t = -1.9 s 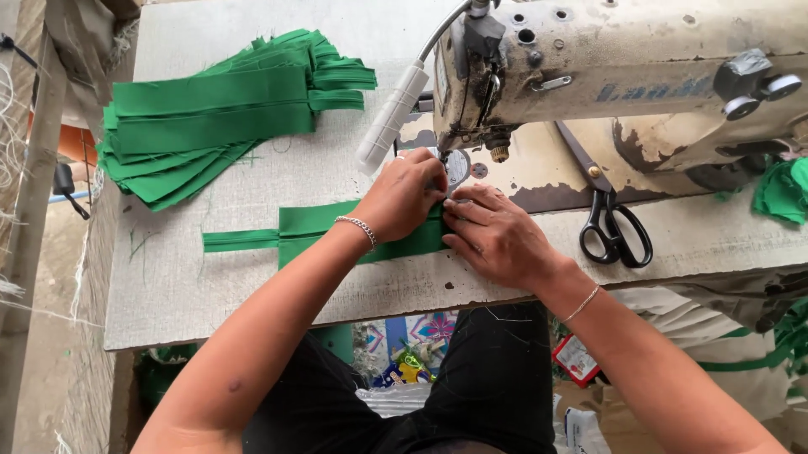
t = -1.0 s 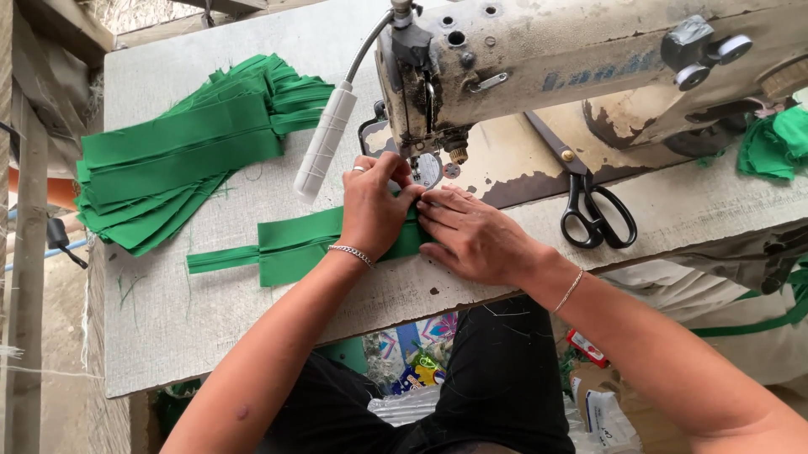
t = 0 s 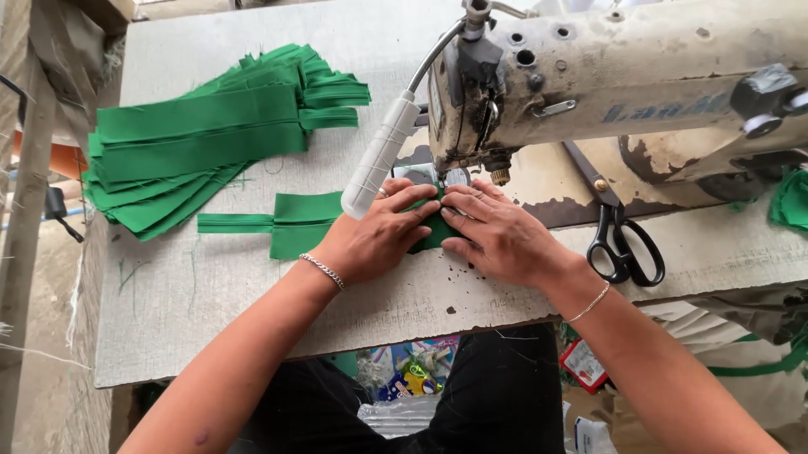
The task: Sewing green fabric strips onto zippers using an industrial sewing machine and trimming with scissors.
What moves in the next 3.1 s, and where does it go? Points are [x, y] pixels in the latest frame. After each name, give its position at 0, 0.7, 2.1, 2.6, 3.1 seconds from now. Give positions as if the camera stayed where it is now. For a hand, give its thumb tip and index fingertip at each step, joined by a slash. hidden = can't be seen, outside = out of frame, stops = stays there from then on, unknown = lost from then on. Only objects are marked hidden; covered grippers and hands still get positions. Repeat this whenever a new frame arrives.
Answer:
green fabric zipper panel: [343, 223] [342, 216] [342, 208] [342, 201] [343, 198]
right hand: [443, 245]/[437, 211] [468, 217]/[455, 201] [459, 210]/[452, 205] [458, 206]/[450, 196] [462, 205]/[449, 194]

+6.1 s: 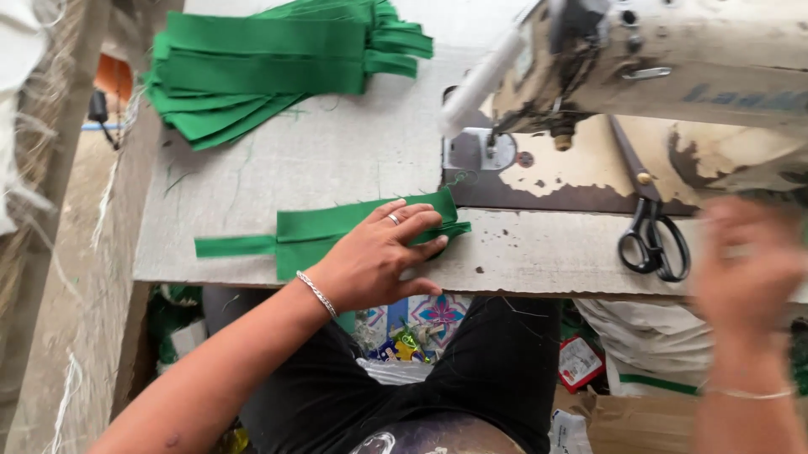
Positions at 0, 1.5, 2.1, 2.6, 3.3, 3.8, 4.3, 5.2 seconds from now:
green fabric zipper panel: [347, 235] [345, 212] [359, 223] [409, 291] [429, 330] [417, 328] [462, 313] [460, 323]
black-handled scissors: [649, 202] [650, 221] [665, 204] stops
left hand: [441, 299]/[445, 246] [431, 232]/[441, 224] [453, 221]/[454, 200] [484, 254]/[489, 244] [491, 278]/[489, 271] [481, 293]/[485, 289] [506, 303]/[518, 280] [495, 295]/[497, 283]
right hand: [766, 191]/[747, 203] [640, 256]/[666, 224] [485, 216]/[484, 205] [501, 244]/[499, 229] [513, 280]/[506, 282] [508, 301]/[498, 309] [507, 276]/[511, 268] [509, 301]/[511, 293]

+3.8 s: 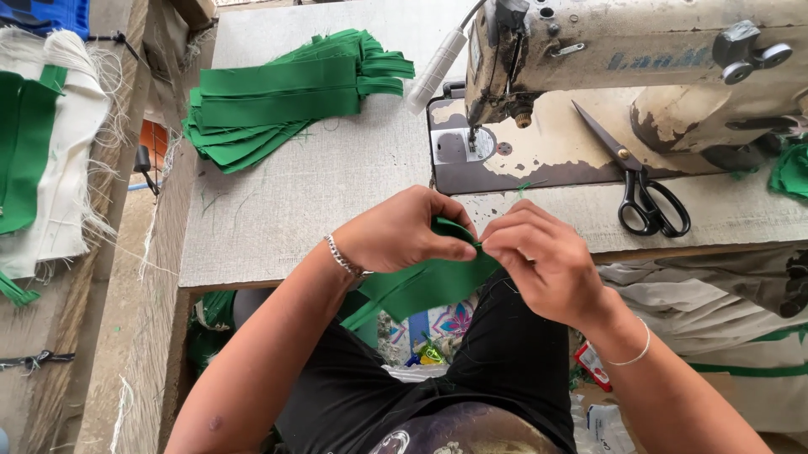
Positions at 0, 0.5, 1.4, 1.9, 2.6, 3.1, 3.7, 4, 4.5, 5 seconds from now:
green fabric zipper panel: [417, 282] [454, 268] [452, 275] [340, 244] [382, 230] [387, 233] [388, 202] [384, 200] [389, 169] [388, 155]
left hand: [468, 250]/[472, 247] [487, 250]/[492, 227] [481, 250]/[481, 241] [378, 206]/[372, 213] [458, 197]/[456, 193] [471, 192]/[463, 181] [460, 179]/[457, 157] [456, 201]/[470, 178] [460, 179]/[467, 160] [468, 166]/[469, 153]
right hand: [487, 245]/[480, 254] [491, 237]/[494, 230] [489, 248]/[489, 240] [378, 218]/[373, 220] [477, 155]/[483, 155] [484, 183]/[489, 180] [476, 201]/[471, 180] [475, 205]/[473, 189] [479, 186]/[475, 164] [478, 176]/[477, 155]

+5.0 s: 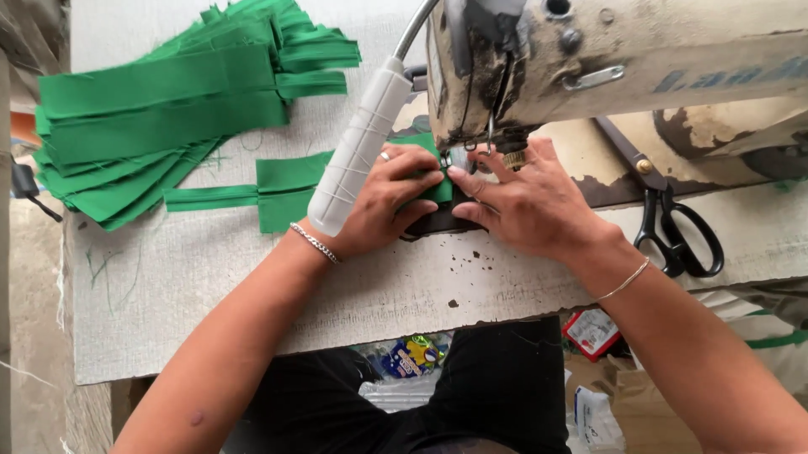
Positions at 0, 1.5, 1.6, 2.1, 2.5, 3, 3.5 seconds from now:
left hand: [440, 201]/[441, 178] [444, 177]/[444, 184] [442, 185]/[445, 182] [450, 211]/[445, 171] [379, 131]/[384, 147] [428, 186]/[421, 181] [447, 219]/[444, 173]
right hand: [455, 207]/[452, 174] [460, 186]/[459, 185] [463, 189]/[465, 190] [458, 187]/[457, 179] [448, 180]/[448, 166] [462, 196]/[447, 189] [448, 210]/[444, 187]

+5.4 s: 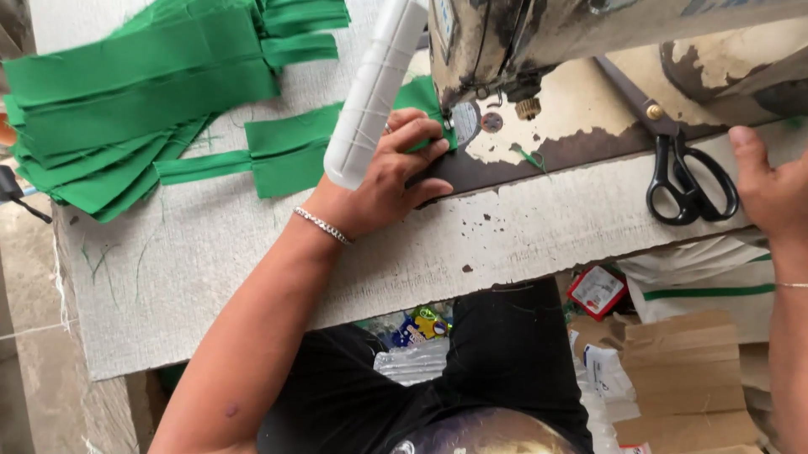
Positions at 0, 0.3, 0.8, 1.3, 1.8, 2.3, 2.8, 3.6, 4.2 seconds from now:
green fabric zipper panel: [323, 145] [322, 146] [316, 137] [314, 136] [288, 159] [218, 365] [220, 364] [204, 369] [209, 375]
black-handled scissors: [667, 135] [667, 135] [667, 135] [667, 135] [664, 140] [582, 319] [416, 344] [456, 357] [420, 380]
left hand: [452, 189]/[445, 147] [451, 184]/[445, 146] [446, 177]/[441, 141] [439, 179]/[435, 127] [442, 157]/[392, 85] [350, 348]/[295, 281] [334, 354]/[301, 305] [306, 304]/[293, 275] [294, 306]/[295, 312]

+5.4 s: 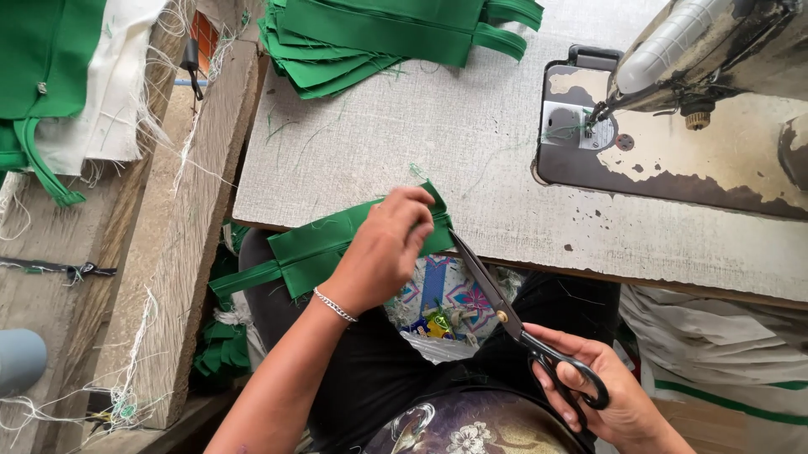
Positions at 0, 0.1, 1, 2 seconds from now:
green fabric zipper panel: [346, 246] [346, 246] [428, 246] [448, 239]
black-handled scissors: [516, 330] [517, 332] [534, 332] [638, 266]
left hand: [433, 233]/[428, 240] [415, 203]/[423, 196] [448, 173]/[439, 186] [441, 128]/[447, 135]
right hand: [564, 371]/[525, 327] [563, 371]/[523, 330] [555, 398]/[539, 334] [623, 315]/[632, 264]

